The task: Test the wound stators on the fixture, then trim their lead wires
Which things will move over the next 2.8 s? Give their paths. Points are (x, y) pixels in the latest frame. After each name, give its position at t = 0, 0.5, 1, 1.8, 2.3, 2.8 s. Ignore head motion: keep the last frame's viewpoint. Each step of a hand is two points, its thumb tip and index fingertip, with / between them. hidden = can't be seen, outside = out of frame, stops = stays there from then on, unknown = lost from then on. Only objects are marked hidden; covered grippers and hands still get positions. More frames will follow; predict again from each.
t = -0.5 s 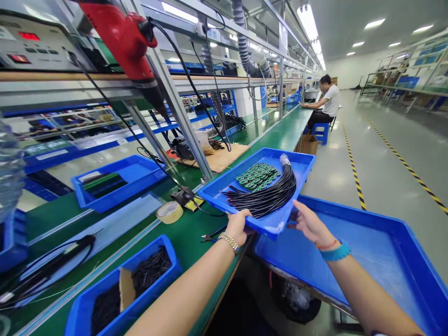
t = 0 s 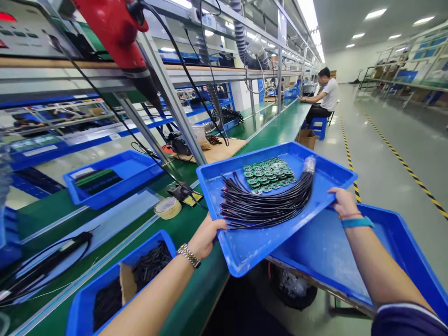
blue tray of black wires and green circuit boards: (273, 199) (367, 239) (333, 235) (338, 238) (346, 237) (347, 238)
left hand: (228, 227)/(228, 210) (274, 224)/(278, 212) (269, 220)/(273, 212) (264, 233)/(262, 226) (266, 233)/(265, 232) (267, 237)/(267, 237)

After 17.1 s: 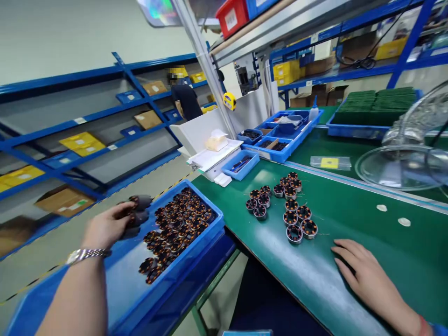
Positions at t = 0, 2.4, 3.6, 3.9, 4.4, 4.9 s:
bunch of copper-wound stators: (136, 214) (328, 203) stops
small white finger cot: (405, 222) (405, 222) (399, 259) (415, 274) (417, 282) (417, 285)
right hand: (335, 261)/(331, 250) outside (408, 285)/(405, 266) (410, 282)/(410, 269) (417, 289)/(410, 273) (417, 290)/(403, 272)

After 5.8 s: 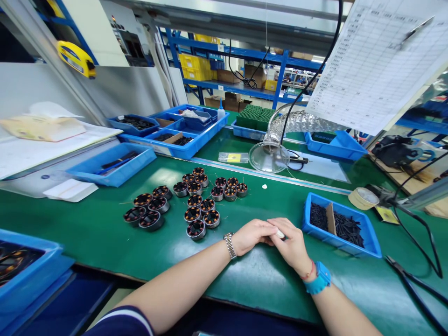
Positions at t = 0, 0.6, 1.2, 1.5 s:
small white finger cot: (279, 233) (269, 237) (273, 222) (271, 219)
left hand: (279, 231)/(282, 237) (282, 255)/(279, 257) (271, 217)/(276, 228) (273, 218)/(274, 224)
right hand: (271, 232)/(266, 223) (268, 238)/(261, 229) (280, 229)/(274, 226) (285, 225)/(280, 220)

